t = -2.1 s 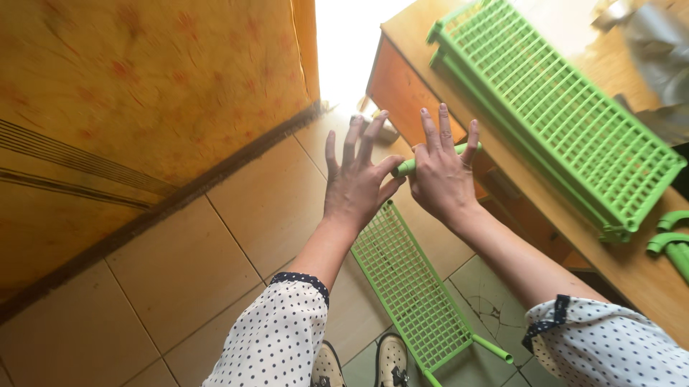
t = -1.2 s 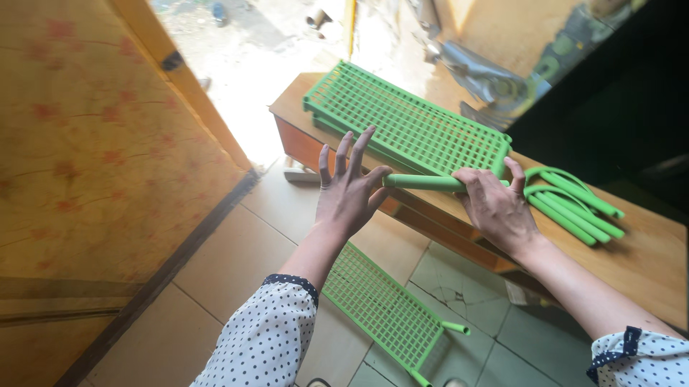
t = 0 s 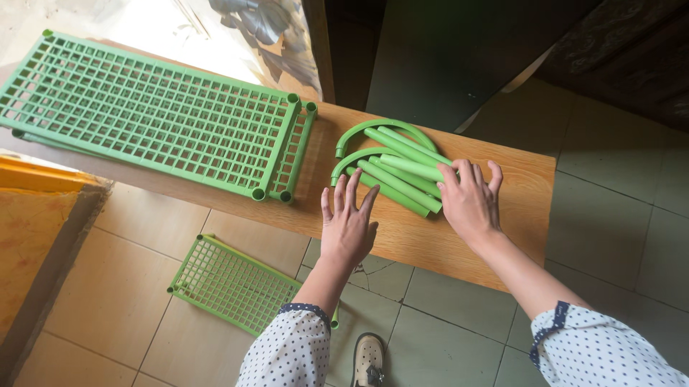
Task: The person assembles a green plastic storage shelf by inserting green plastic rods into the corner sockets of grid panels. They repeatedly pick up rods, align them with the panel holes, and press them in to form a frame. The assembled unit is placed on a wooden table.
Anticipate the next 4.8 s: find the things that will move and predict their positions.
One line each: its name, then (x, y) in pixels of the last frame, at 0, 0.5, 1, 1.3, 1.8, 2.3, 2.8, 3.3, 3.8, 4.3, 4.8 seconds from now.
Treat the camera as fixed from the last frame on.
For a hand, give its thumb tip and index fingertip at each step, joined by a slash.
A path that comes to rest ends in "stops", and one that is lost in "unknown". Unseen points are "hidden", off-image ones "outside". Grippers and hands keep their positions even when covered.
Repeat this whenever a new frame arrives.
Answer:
green plastic grid panel with feet: (250, 290) (250, 290) (250, 290) (250, 290) (250, 290) (250, 290) (250, 290) (250, 290) (250, 290) (193, 263) (171, 324)
green plastic rod: (423, 171) (403, 157) (403, 154) (404, 152) (399, 146) (399, 146) (399, 146) hidden hidden hidden hidden
green plastic rod: (335, 316) (335, 316) (335, 316) (335, 316) (335, 316) (335, 316) (335, 316) (335, 316) (335, 316) (279, 274) (227, 281)
left hand: (375, 226)/(375, 185) (370, 219)/(367, 179) (363, 220)/(361, 177) (358, 220)/(359, 179) (359, 224)/(353, 179) (308, 258)/(289, 206) (246, 309)/(225, 264) (254, 317)/(244, 273) (258, 318)/(251, 274) (256, 317)/(251, 274) (244, 307)/(231, 273)
right hand: (442, 184)/(441, 168) (418, 170)/(415, 153) (418, 170)/(415, 153) (419, 170)/(417, 152) (384, 182)/(385, 157) (306, 242)/(297, 210) (259, 274)/(253, 245) (308, 288)/(304, 263) (321, 288)/(324, 261) (299, 283)/(300, 277) (259, 289)/(251, 281)

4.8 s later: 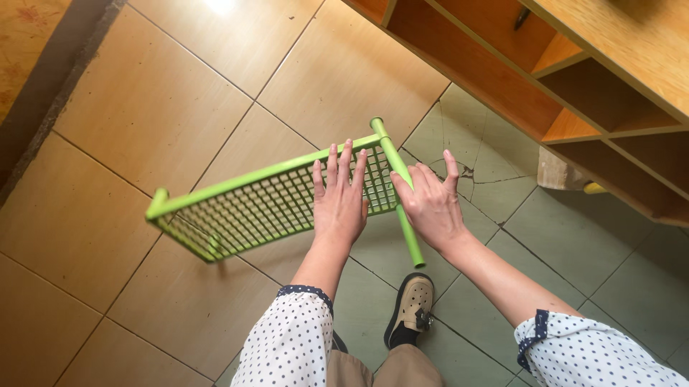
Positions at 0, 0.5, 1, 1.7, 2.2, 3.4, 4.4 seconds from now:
green plastic grid panel with feet: (282, 204) (287, 238) (294, 248) (301, 244) (295, 251) stops
green plastic rod: (402, 172) (398, 180) (400, 182) (404, 186) (407, 189) (400, 193) (407, 192)
left hand: (362, 203)/(361, 150) (352, 191)/(326, 149) (340, 180)/(328, 176) (347, 181)/(329, 175) (346, 180)/(328, 175) (347, 183)/(330, 178) (339, 190)/(333, 180)
right hand: (406, 189)/(397, 173) (417, 208)/(400, 193) (427, 208)/(414, 175) (359, 169)/(361, 148) (356, 167)/(362, 149) (355, 176)/(357, 149) (353, 184)/(358, 149)

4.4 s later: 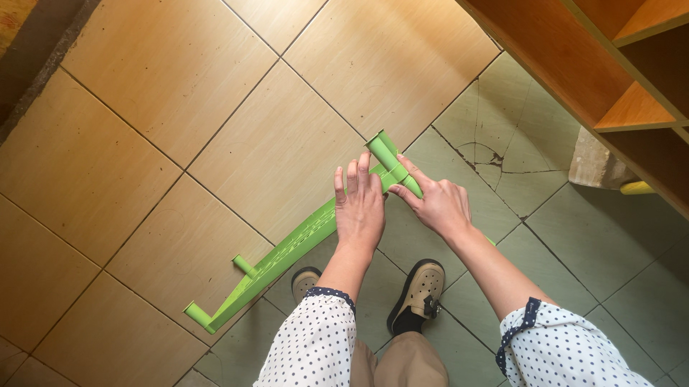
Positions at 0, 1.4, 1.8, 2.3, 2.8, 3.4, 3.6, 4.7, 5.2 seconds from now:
green plastic grid panel with feet: (301, 241) (262, 217) (264, 195) (271, 179) hidden hidden hidden hidden hidden
green plastic rod: (441, 206) (431, 177) (422, 165) (427, 149) (431, 150) (471, 195) (553, 252) hidden hidden
left hand: (372, 193)/(369, 181) (353, 187)/(361, 165) (350, 171)/(359, 145) (340, 181)/(372, 154) (339, 181)/(368, 152) (407, 195)/(397, 174) (447, 231)/(434, 204) unknown
right hand: (391, 189)/(400, 154) (391, 182)/(374, 168) (382, 162)/(371, 152) (391, 139)/(385, 134) (397, 143)/(388, 131) (417, 182)/(416, 144) (469, 209)/(477, 158) unknown

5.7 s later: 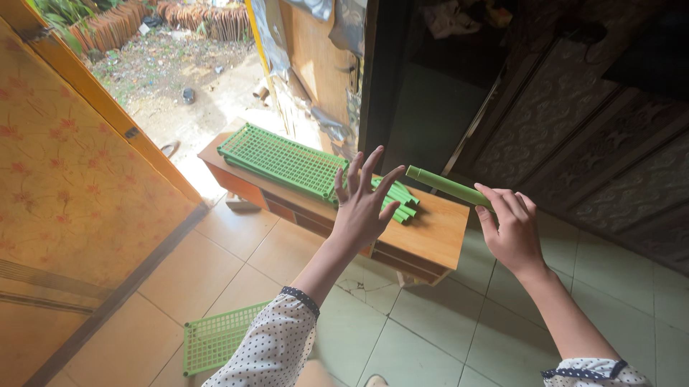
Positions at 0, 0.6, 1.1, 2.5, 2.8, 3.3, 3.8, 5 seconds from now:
green plastic rod: (452, 188) (400, 207) (386, 200) (366, 195) (368, 197) (370, 197) (371, 198) hidden
left hand: (398, 205)/(402, 167) (350, 235)/(348, 196) (349, 229)/(347, 193) (347, 217)/(347, 194) (347, 219)/(348, 196) (347, 221)/(348, 198) (341, 228)/(339, 204) (270, 303)/(258, 277)
right hand: (479, 206)/(477, 186) (420, 229)/(421, 213) (401, 219)/(401, 205) (377, 210)/(375, 200) (380, 213)/(378, 202) (381, 213)/(378, 202) (359, 213)/(358, 201) (289, 297)/(277, 287)

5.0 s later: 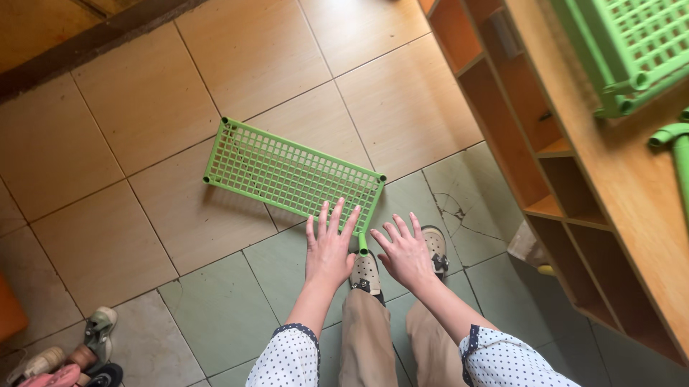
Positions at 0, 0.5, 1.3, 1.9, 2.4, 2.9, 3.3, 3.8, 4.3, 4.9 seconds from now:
green plastic grid panel with feet: (294, 177) (294, 177) (295, 163) (280, 176) (293, 159) (308, 145) (305, 135) stops
green plastic rod: (363, 244) (363, 244) (357, 196) (340, 194) (359, 183) (384, 172) (386, 162) (388, 167) (388, 169) (392, 173)
left hand: (353, 256)/(357, 205) (356, 227)/(359, 178) (354, 227)/(343, 190) (359, 206)/(347, 195) (341, 209)/(336, 197) (358, 200)/(315, 169) (355, 192)/(322, 172) (346, 191)/(322, 172) (345, 193)/(324, 169) (346, 195)/(328, 173)
right hand: (383, 257)/(374, 230) (383, 237)/(369, 218) (362, 195)/(351, 184) (347, 179)/(342, 172) (379, 168)/(379, 148) (371, 184)/(368, 170) (354, 184)/(348, 166) (347, 184)/(352, 170) (341, 186)/(348, 169) (344, 193)/(357, 186)

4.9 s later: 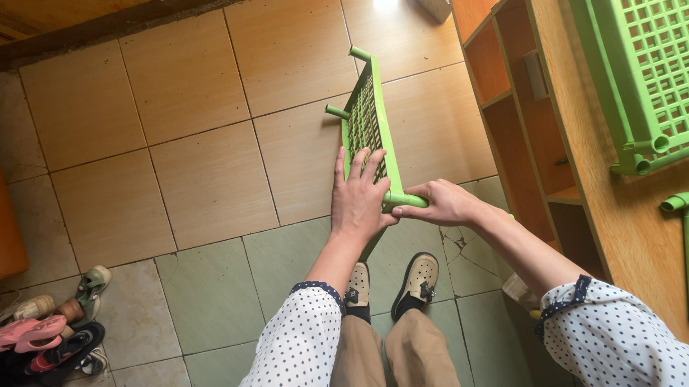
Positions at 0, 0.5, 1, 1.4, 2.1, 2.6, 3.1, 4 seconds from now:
green plastic grid panel with feet: (368, 140) (374, 140) (416, 171) (474, 222) (517, 159) (532, 157) (534, 146) (534, 146)
green plastic rod: (454, 207) (459, 210) (531, 224) (576, 263) (626, 261) (652, 270) outside (641, 331)
left hand: (395, 216)/(383, 189) (402, 223)/(389, 193) (456, 211)/(430, 182) (530, 218)/(492, 195) (546, 223)/(572, 187) (572, 237)/(600, 201) (658, 303)/(676, 295) (605, 317)/(658, 298)
right hand: (395, 214)/(405, 210) (410, 223)/(406, 198) (458, 221)/(465, 195) (503, 242)/(522, 220) (576, 230)/(595, 194) (600, 232)/(625, 205) (643, 308)/outside (630, 345)/(649, 346)

